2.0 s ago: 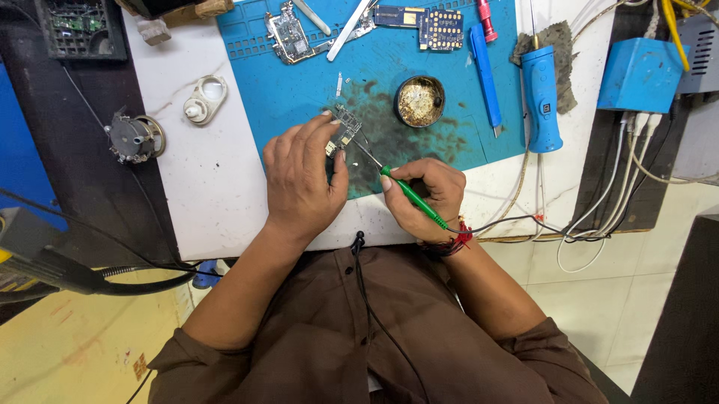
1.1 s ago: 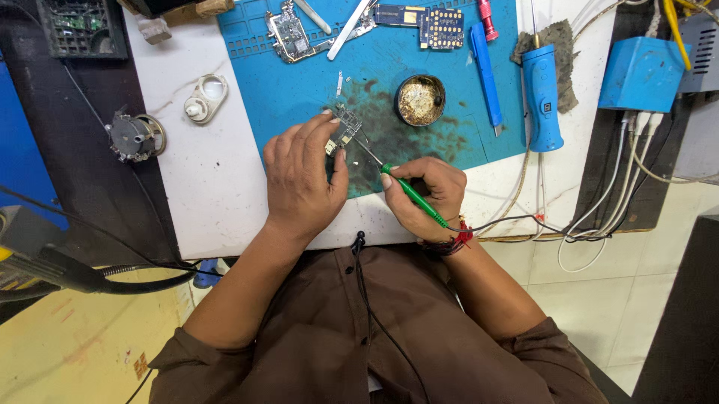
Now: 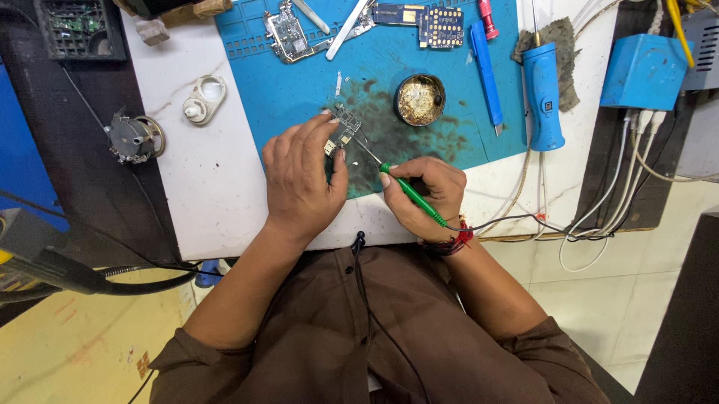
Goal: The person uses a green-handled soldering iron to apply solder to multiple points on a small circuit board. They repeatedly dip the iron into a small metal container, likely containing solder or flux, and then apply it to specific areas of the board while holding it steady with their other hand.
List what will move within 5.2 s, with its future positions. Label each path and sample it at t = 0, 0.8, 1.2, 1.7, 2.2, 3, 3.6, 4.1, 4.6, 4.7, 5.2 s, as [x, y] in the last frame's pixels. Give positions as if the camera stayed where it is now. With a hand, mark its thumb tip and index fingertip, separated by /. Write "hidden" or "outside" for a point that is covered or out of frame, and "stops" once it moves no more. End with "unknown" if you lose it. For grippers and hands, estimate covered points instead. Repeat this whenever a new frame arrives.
green-handled soldering iron: [409, 192] [407, 190] [408, 187] [407, 188] [407, 189] [469, 167] [464, 154] [428, 178] [407, 184] stops
right hand: [386, 173]/[394, 170] [385, 172]/[392, 168] [385, 171]/[392, 167] [385, 171]/[392, 166] [388, 173]/[393, 168] [452, 143]/[463, 144] [448, 127]/[459, 131] [409, 158]/[420, 153] [384, 166]/[395, 163] stops

